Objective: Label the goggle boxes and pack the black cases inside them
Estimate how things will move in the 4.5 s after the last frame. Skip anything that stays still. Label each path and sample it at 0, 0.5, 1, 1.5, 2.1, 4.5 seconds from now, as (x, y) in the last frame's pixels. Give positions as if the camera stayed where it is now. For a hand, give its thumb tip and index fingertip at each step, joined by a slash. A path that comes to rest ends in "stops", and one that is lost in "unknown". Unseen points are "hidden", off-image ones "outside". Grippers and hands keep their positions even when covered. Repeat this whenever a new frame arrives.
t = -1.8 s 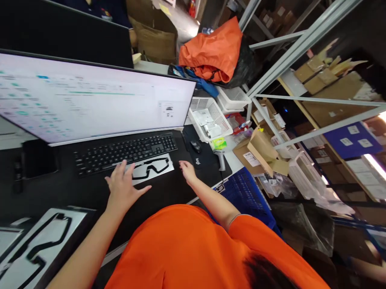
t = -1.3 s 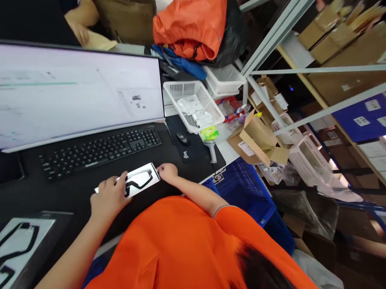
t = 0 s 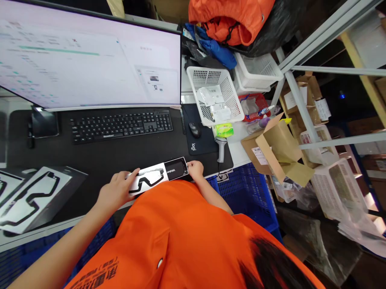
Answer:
silver goggle box: (147, 179) (140, 181) (135, 181) (133, 182) (109, 191) (109, 191)
black zippered goggle case: (175, 169) (175, 169) (175, 169) (175, 169) (171, 168) (134, 159)
left hand: (132, 191)/(138, 170) (123, 194)/(130, 171) (116, 194)/(126, 171) (117, 196)/(124, 173) (164, 178)/(164, 159) (100, 158)/(120, 154)
right hand: (188, 163)/(186, 166) (187, 163)/(185, 165) (188, 163)/(185, 165) (189, 161)/(185, 163) (173, 165)/(180, 160) (139, 176)/(142, 158)

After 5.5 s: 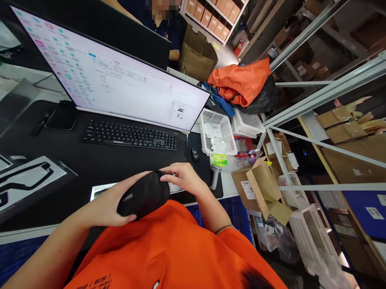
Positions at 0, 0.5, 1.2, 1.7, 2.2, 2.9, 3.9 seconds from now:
black zippered goggle case: (144, 195) (139, 180) (121, 175) (125, 187) (115, 196) (129, 194) (126, 192)
grey pouch with blue drawstring: hidden hidden (125, 168) (129, 180) (124, 189) (127, 202) (132, 200)
left hand: (136, 210)/(148, 172) (143, 176)/(135, 165) (121, 175)/(114, 170) (139, 200)/(137, 186) (127, 200)/(100, 185) (129, 205)/(122, 201) (124, 208)/(130, 205)
right hand: (158, 177)/(157, 178) (151, 207)/(150, 216) (141, 190)/(127, 190) (131, 189)/(131, 173) (133, 194)/(117, 187) (130, 198)/(132, 199) (134, 202)/(129, 204)

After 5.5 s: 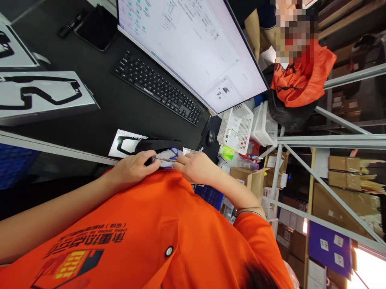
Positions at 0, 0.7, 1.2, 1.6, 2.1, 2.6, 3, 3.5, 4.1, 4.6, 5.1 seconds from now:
black zippered goggle case: (156, 150) (160, 152) (162, 151) (173, 148) (192, 153) (192, 153) (192, 153) (172, 151) (171, 155) (174, 157) (186, 160)
grey pouch with blue drawstring: (167, 157) (165, 158) (166, 154) (165, 154) (164, 157) (170, 155) (172, 155) (163, 152) (149, 156) (162, 152) (165, 151)
left hand: (153, 162)/(153, 158) (148, 161)/(155, 156) (155, 160)/(158, 154) (151, 161)/(154, 159) (148, 169)/(148, 167) (136, 180)/(133, 186) (127, 176)/(125, 180) (150, 147)/(152, 146) (154, 160)/(154, 152) (145, 162)/(142, 157) (158, 154)/(156, 151)
right hand: (178, 169)/(175, 168) (174, 171)/(173, 171) (172, 162)/(168, 159) (169, 167)/(163, 163) (167, 170)/(167, 136) (176, 143)/(175, 146) (191, 143)/(185, 138) (161, 160)/(160, 151) (153, 168)/(157, 151) (175, 163)/(175, 150) (169, 170)/(169, 157)

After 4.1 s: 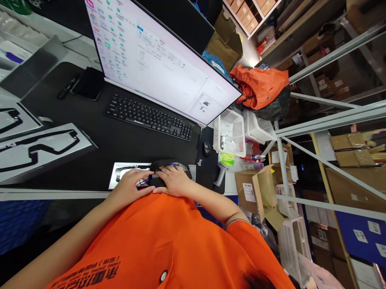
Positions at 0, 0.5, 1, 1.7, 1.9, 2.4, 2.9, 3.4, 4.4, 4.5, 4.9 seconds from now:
black zippered goggle case: (160, 175) (162, 176) (170, 177) (182, 174) (185, 175) (190, 175) (198, 176) (201, 176) (189, 177) (190, 179) (196, 186)
grey pouch with blue drawstring: (147, 181) (158, 174) (159, 173) (166, 175) (168, 174) (171, 174) (170, 172) (154, 175) hidden hidden hidden
left hand: (152, 183)/(151, 175) (143, 187)/(141, 182) (151, 177)/(150, 174) (166, 187)/(172, 174) (167, 190)/(167, 177) (167, 187)/(167, 179) (167, 188)/(164, 182) (179, 186)/(184, 178) (158, 185)/(158, 166) (157, 188)/(160, 166) (160, 192)/(175, 172)
right hand: (152, 191)/(153, 174) (171, 181)/(170, 169) (168, 189)/(166, 177) (170, 188)/(166, 178) (172, 189)/(173, 177) (186, 186)/(182, 175) (180, 188)/(179, 180) (177, 186)/(178, 179) (185, 180)/(183, 182) (187, 182)/(188, 187) (198, 177)/(200, 180)

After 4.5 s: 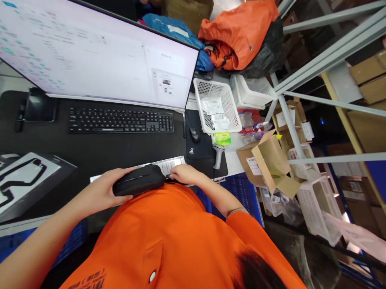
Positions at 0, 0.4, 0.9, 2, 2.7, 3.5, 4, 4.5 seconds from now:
silver goggle box: (98, 180) (98, 180) (98, 180) (98, 180) (98, 180) (98, 180) (98, 180) (130, 178)
black zippered goggle case: (139, 181) (146, 186) (140, 189) (98, 152) (118, 179) (132, 174) (142, 175) (180, 164)
left hand: (133, 192)/(136, 169) (132, 197)/(149, 171) (127, 201)/(142, 169) (111, 180)/(94, 144) (130, 203)/(101, 155) (137, 187)/(121, 148) (131, 190)/(136, 156) (127, 179)/(120, 158)
right hand: (171, 177)/(173, 181) (165, 172)/(174, 173) (131, 159)/(141, 172) (104, 179)/(116, 179) (121, 165)/(129, 167) (143, 148)/(151, 145) (145, 144)/(140, 137) (185, 162)/(197, 143)

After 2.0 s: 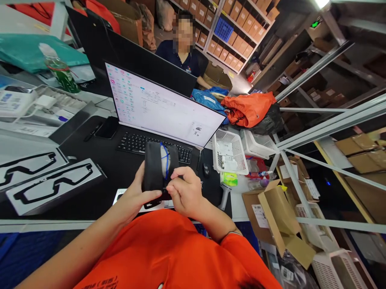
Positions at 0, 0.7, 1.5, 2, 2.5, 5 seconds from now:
silver goggle box: (124, 197) (124, 197) (124, 197) (124, 197) (150, 198) (178, 215)
black zippered goggle case: (160, 169) (166, 191) (174, 189) (171, 194) (197, 193) hidden
left hand: (161, 190)/(150, 162) (165, 214)/(154, 171) (168, 203)/(167, 169) (159, 206)/(173, 177) (151, 197)/(151, 177) (183, 227)/(188, 208)
right hand: (164, 187)/(165, 190) (180, 179)/(178, 183) (193, 171)/(193, 171) (189, 169)/(182, 164) (202, 192)/(214, 177) (185, 231)/(199, 210)

